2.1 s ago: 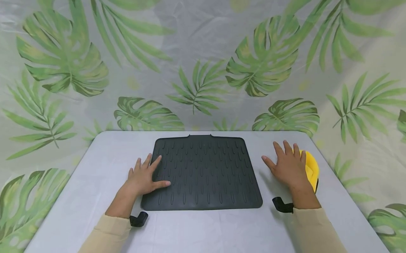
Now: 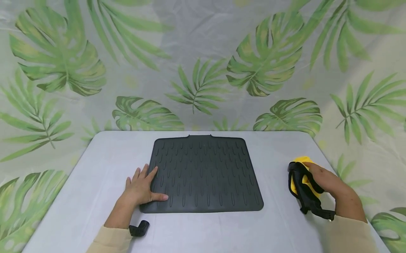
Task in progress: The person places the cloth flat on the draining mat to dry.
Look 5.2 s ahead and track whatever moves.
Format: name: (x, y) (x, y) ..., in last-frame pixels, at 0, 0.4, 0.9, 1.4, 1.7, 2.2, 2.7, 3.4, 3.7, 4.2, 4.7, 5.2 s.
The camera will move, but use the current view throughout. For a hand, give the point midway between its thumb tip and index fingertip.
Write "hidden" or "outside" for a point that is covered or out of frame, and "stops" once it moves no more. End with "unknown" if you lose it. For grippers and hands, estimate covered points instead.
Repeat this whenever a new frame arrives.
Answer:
yellow cloth with black edging: hidden (305, 181) (303, 183) (293, 181) (288, 178) (287, 169) (279, 165) (263, 159) (258, 157) (249, 155) (236, 154) hidden

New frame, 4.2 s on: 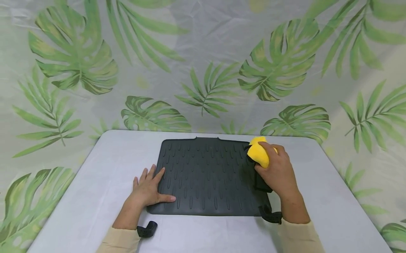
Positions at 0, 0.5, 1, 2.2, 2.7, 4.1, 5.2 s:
yellow cloth with black edging: (261, 159) (248, 158) hidden (206, 158) (206, 158) (209, 166) (210, 165)
right hand: (261, 154) (249, 153) unknown

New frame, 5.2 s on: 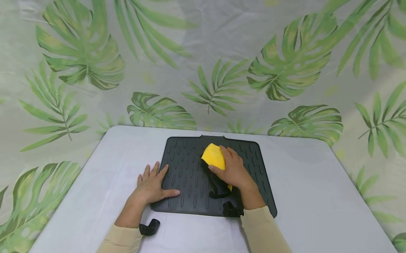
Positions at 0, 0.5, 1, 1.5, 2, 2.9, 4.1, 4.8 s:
left hand: (176, 178) (197, 172) (210, 167) (206, 166) (212, 165) (207, 170) (183, 170) (177, 164)
right hand: (219, 155) (238, 153) (241, 160) (240, 160) (234, 162) (230, 169) (244, 162) (254, 151)

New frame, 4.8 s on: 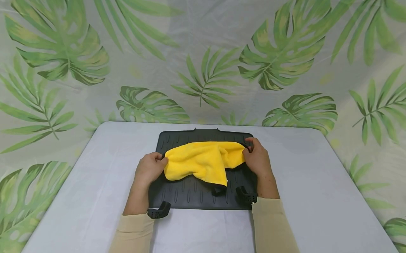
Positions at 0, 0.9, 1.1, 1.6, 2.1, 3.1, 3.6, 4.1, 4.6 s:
yellow cloth with black edging: (204, 161) (205, 162) (205, 161) (202, 162) (201, 162) (205, 167) (204, 168) stops
left hand: (169, 159) (184, 170) (181, 166) (167, 164) (176, 152) (177, 172) (180, 161) (177, 171) (180, 163)
right hand: (248, 144) (231, 149) (236, 145) (244, 142) (228, 150) (242, 140) (232, 162) (234, 159) (238, 160)

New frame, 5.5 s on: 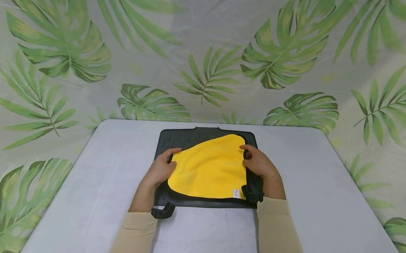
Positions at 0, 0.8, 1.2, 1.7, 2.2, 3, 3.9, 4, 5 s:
left hand: (182, 155) (182, 153) (183, 157) (196, 147) (205, 158) (202, 158) (195, 152) (191, 147) (180, 140)
right hand: (244, 153) (246, 153) (244, 152) (242, 153) (242, 153) (241, 153) (246, 149) (246, 149) (243, 134)

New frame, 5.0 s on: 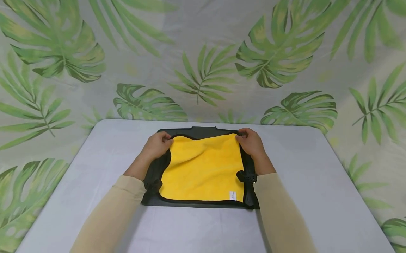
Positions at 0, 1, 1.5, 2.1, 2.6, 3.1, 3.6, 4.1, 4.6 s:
left hand: (175, 140) (170, 132) (170, 135) (171, 144) (175, 170) (171, 182) (169, 178) (187, 188) (181, 175)
right hand: (240, 134) (238, 133) (238, 135) (236, 147) (238, 172) (240, 182) (238, 185) (224, 200) (228, 183)

